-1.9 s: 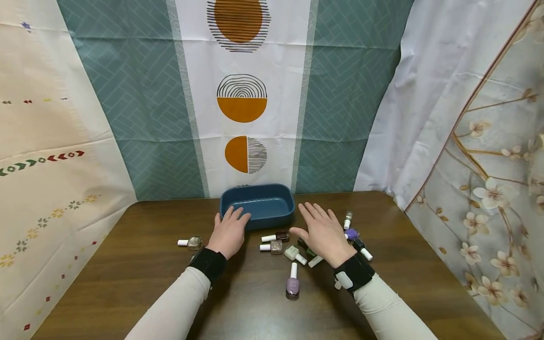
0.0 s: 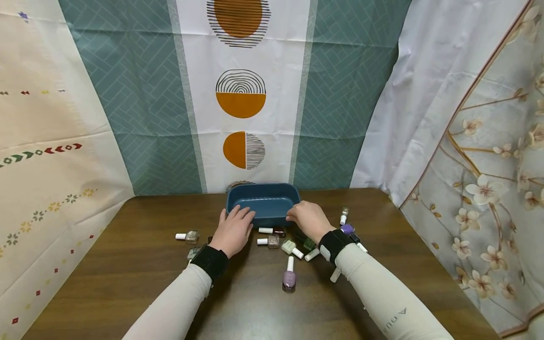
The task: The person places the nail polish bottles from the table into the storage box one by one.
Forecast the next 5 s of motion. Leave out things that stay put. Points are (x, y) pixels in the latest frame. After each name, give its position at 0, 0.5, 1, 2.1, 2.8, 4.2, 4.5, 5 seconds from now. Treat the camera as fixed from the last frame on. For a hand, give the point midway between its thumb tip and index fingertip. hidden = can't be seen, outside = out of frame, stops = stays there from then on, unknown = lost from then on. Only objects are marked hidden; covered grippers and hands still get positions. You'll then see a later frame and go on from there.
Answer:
gold glitter nail polish bottle with white cap: (188, 236) (188, 236) (188, 236) (188, 236) (190, 238) (193, 237) (198, 230) (218, 222)
left hand: (251, 220) (232, 221) (210, 223) (176, 237) (179, 238) (183, 245) (188, 239) (208, 230)

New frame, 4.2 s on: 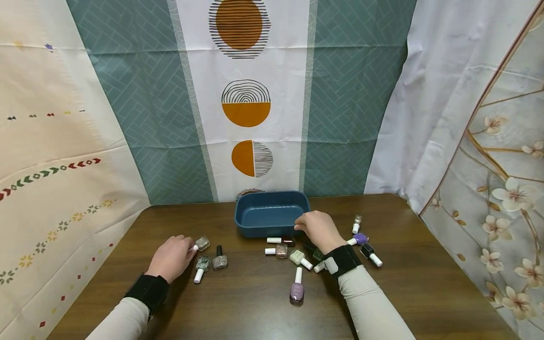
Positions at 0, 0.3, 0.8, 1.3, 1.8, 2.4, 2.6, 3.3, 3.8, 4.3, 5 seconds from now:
gold glitter nail polish bottle with white cap: (201, 245) (205, 239) (224, 230) (246, 217) (253, 214) (256, 213) (257, 214) (259, 217) stops
left hand: (191, 253) (195, 247) (215, 238) (237, 226) (243, 221) (246, 219) (248, 219) (250, 223) stops

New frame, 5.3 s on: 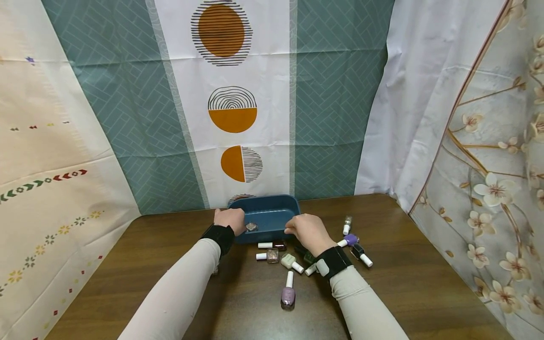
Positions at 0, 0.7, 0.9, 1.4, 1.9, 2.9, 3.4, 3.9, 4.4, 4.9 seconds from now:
silver glitter nail polish bottle with black cap: (212, 269) (212, 269) (212, 269) (212, 269) (212, 269) (211, 266) (213, 267) (217, 266) (224, 266) (230, 263)
left hand: (240, 231) (241, 223) (239, 220) (226, 222) (211, 234) (208, 259) (208, 261) (211, 264) (215, 268) (218, 268)

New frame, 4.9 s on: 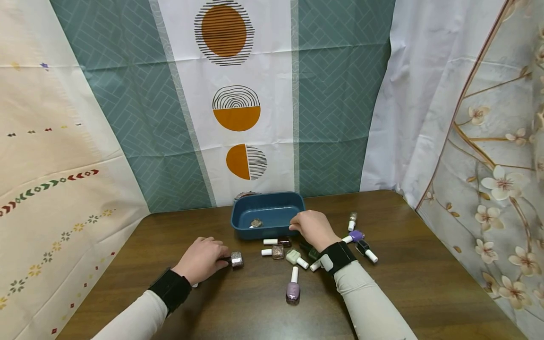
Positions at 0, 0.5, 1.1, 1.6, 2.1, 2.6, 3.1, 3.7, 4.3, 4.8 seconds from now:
silver glitter nail polish bottle with black cap: (235, 259) (237, 246) (243, 228) (245, 215) (247, 211) (250, 211) (252, 212) (254, 215) stops
left hand: (224, 264) (227, 254) (234, 236) (238, 223) (239, 219) (243, 220) (244, 219) (245, 221) stops

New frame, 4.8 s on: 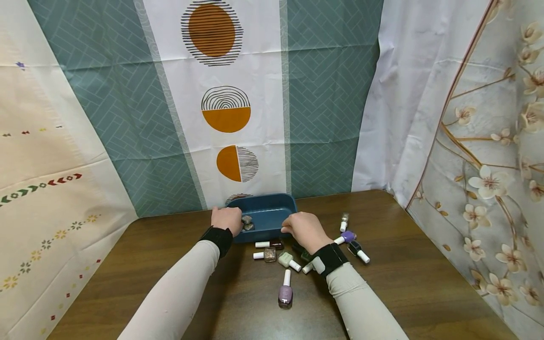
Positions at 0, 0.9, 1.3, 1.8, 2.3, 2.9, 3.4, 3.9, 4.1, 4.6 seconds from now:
left hand: (236, 226) (236, 225) (235, 220) (229, 223) (221, 227) (205, 239) (191, 251) (182, 262) (181, 266) (183, 281)

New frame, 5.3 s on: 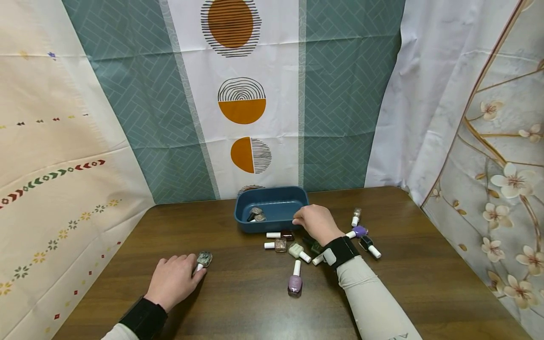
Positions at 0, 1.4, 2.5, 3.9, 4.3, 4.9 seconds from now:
green glitter nail polish bottle with white cap: (203, 261) (203, 257) (215, 236) (244, 209) (248, 205) (252, 204)
left hand: (197, 273) (193, 270) (204, 248) (234, 219) (238, 215) (244, 213)

